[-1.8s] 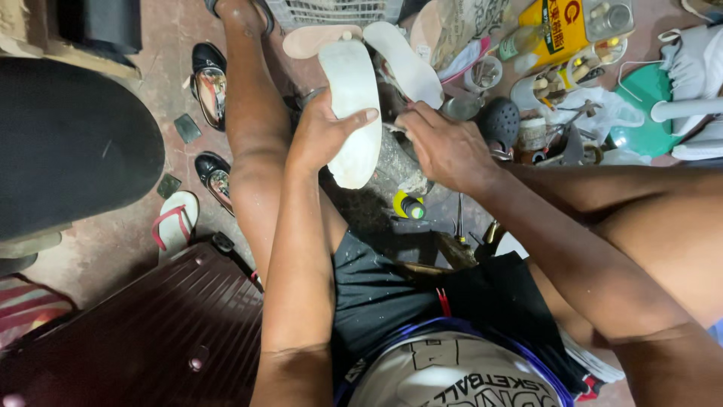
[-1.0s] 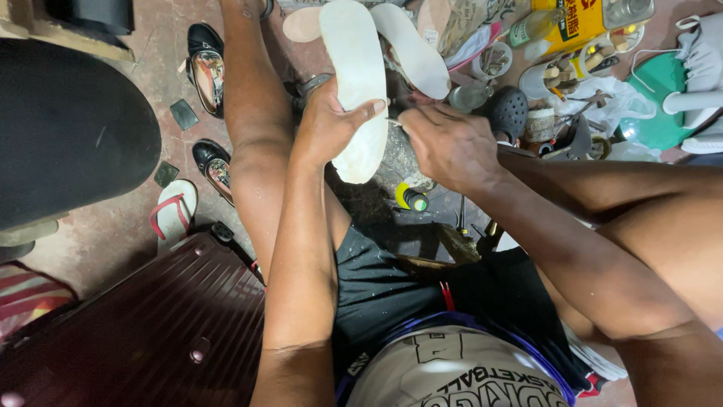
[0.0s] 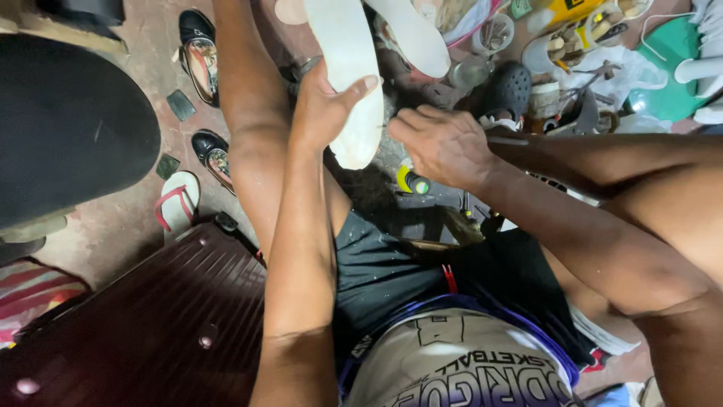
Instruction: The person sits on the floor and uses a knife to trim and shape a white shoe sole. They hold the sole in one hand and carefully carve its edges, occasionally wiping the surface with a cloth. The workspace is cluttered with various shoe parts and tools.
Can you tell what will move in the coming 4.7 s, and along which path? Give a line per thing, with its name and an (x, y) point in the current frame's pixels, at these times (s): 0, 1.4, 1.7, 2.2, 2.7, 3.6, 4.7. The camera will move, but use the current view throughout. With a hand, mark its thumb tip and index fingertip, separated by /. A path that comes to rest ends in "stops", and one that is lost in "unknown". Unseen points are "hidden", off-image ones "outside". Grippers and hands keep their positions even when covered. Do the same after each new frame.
white shoe sole: (352, 70) (347, 74) (349, 69) (347, 67) (326, 57) (334, 67) (338, 55)
small trimming knife: (384, 125) (388, 117) (390, 111) (386, 114) (381, 103) (382, 108) (378, 116)
left hand: (373, 83)/(365, 67) (376, 82)/(360, 56) (375, 82)/(361, 51) (373, 78)/(359, 50) (363, 79)/(340, 42) (362, 75)/(340, 40) (367, 69)/(350, 44)
right hand: (408, 134)/(405, 128) (405, 129)/(408, 120) (406, 124)/(407, 115) (407, 127)/(401, 119) (395, 111)/(399, 103) (403, 122)/(400, 114) (400, 121)/(392, 111)

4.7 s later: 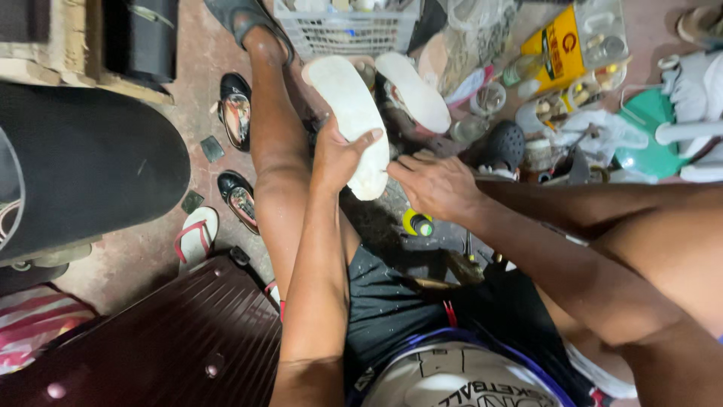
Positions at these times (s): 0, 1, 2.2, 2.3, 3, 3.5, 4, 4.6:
white shoe sole: (355, 122) (338, 131) (329, 115) (334, 118) (332, 115) (333, 116) (334, 113) (337, 107)
small trimming knife: (385, 171) (384, 148) (385, 161) (387, 149) (386, 148) (386, 150) (381, 171) (384, 159)
left hand: (378, 133)/(365, 114) (361, 131)/(340, 107) (363, 129)/(332, 108) (362, 130)/(331, 107) (364, 128)/(330, 101) (364, 129)/(333, 104) (363, 126)/(325, 100) (365, 119)/(324, 95)
right hand: (403, 175)/(397, 167) (394, 154)/(397, 149) (398, 166)/(400, 161) (397, 166)/(398, 160) (400, 161)/(403, 158) (397, 161)/(400, 157) (399, 183)/(398, 176) (400, 165)/(397, 160)

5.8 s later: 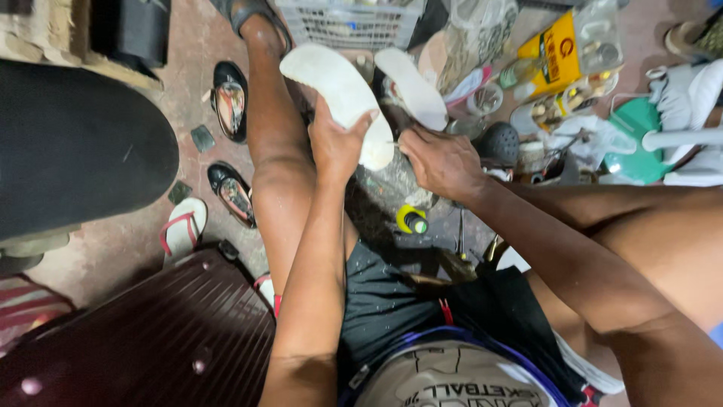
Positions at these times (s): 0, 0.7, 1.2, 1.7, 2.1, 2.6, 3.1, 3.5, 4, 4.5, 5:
white shoe sole: (347, 99) (350, 99) (348, 98) (346, 98) (354, 100) (371, 93) (374, 93) (376, 110) (378, 113) (377, 104) (380, 105)
small trimming knife: (394, 144) (403, 146) (394, 148) (395, 144) (396, 139) (384, 155) (380, 143) (378, 139) (374, 138) hidden hidden
left hand: (372, 113)/(336, 87) (376, 116)/(344, 85) (373, 113)/(340, 86) (372, 115)/(337, 83) (374, 112)/(349, 88) (387, 106)/(371, 80) (387, 107)/(371, 83) (376, 100)/(371, 84) (372, 94)/(375, 86) (374, 101)/(373, 102) (375, 108)/(378, 104)
right hand: (405, 156)/(410, 153) (413, 152)/(415, 144) (402, 156)/(410, 154) (403, 157)/(407, 153) (407, 151)/(406, 143) (406, 163)/(389, 153) (403, 163)/(384, 148) (397, 145)/(383, 137) (394, 147)/(379, 138) (397, 152)/(381, 148) (394, 154)/(375, 146)

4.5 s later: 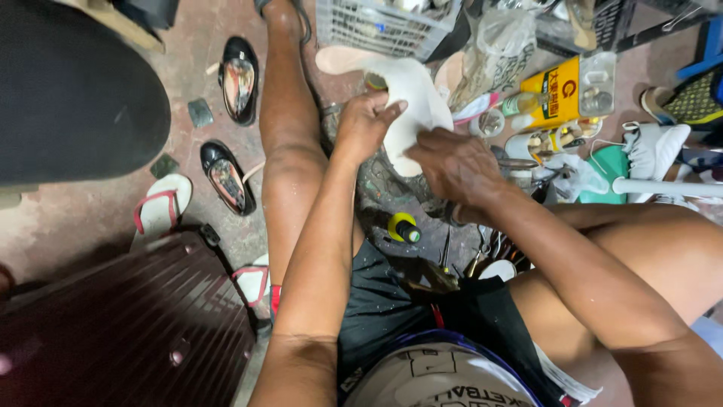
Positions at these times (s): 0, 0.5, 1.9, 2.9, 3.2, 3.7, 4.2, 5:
white shoe sole: (407, 107) (407, 110) (356, 97) (355, 114) (370, 124) (381, 131) (385, 151) (363, 166)
small trimming knife: hidden hidden (407, 139) (403, 144) (403, 147) (529, 120) hidden hidden
white wiping cloth: hidden hidden hidden hidden hidden (508, 175) (508, 175) (506, 216)
left hand: (406, 104)/(402, 105) (405, 110)/(407, 107) (386, 156)/(374, 123) (375, 128)/(361, 133) (379, 125)/(365, 94) (391, 142)/(387, 113) (420, 181)/(432, 141) (437, 228)/(429, 181)
right hand: (423, 157)/(409, 150) (420, 158)/(404, 147) (413, 147)/(412, 138) (417, 155)/(410, 145) (418, 158)/(411, 149) (498, 128)/(518, 127) (696, 170)/(691, 178) (502, 229)/(493, 238)

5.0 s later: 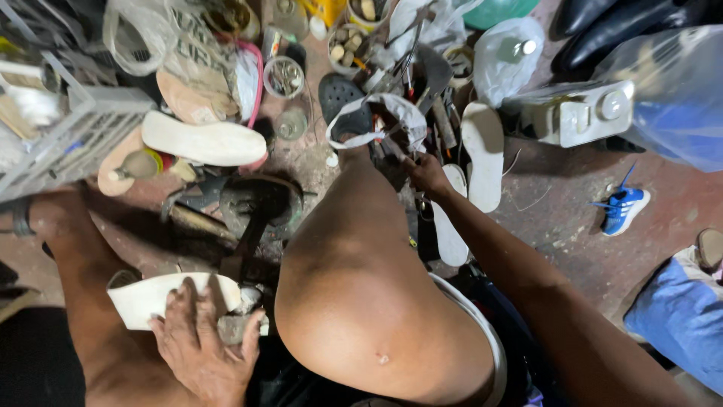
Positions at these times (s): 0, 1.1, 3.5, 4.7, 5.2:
white shoe sole: (172, 297) (170, 250) stops
white wiping cloth: (401, 119) (437, 133) outside (311, 64) (285, 95)
small clear glass bottle: (293, 121) (293, 121) (293, 121) (293, 121) (279, 90)
left hand: (258, 311)/(202, 290) (285, 283)/(245, 260) outside (286, 106)/(247, 93) (292, 91)/(259, 78)
right hand: (395, 152)/(398, 165) (483, 128)/(470, 123) (215, 315)/(201, 301) (314, 64)/(319, 59) (279, 87)/(267, 75)

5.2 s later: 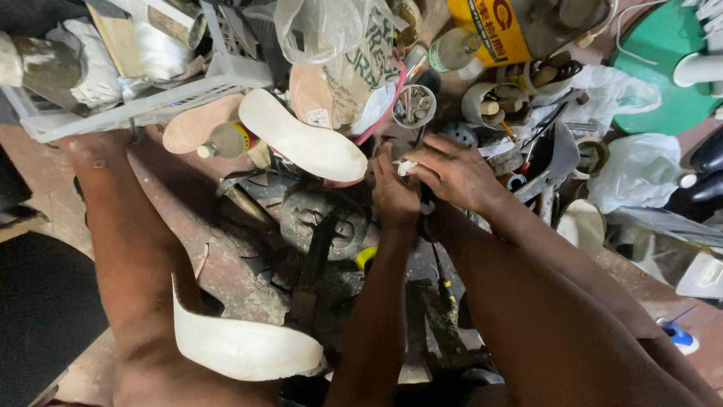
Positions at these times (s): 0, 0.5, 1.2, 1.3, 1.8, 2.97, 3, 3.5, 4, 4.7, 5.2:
white shoe sole: (243, 345) (243, 345) (243, 345) (243, 345) (243, 345) (243, 345) (243, 345) (243, 345) (210, 338) (202, 315) (137, 344)
white wiping cloth: (406, 167) (395, 170) (394, 168) (395, 169) (425, 147) (502, 166) (507, 171) (423, 266) outside outside outside
small clear glass bottle: (395, 153) (404, 192) (400, 194) (401, 194) (403, 170) (388, 156) stops
left hand: (418, 171)/(388, 141) (429, 206)/(391, 189) (426, 210)/(387, 196) (426, 209)/(387, 195) (417, 182)/(389, 152) (421, 234)/(391, 199) (423, 247)/(393, 210) (296, 374)/(309, 358) (161, 361)/(174, 313) (173, 349)/(190, 299) (142, 368)/(126, 340)
right hand: (416, 173)/(409, 155) (405, 175)/(400, 171) (395, 169)/(398, 166) (398, 171)/(401, 169) (434, 147)/(426, 145) (520, 161)/(505, 164) (527, 164)/(512, 166) outside outside outside outside

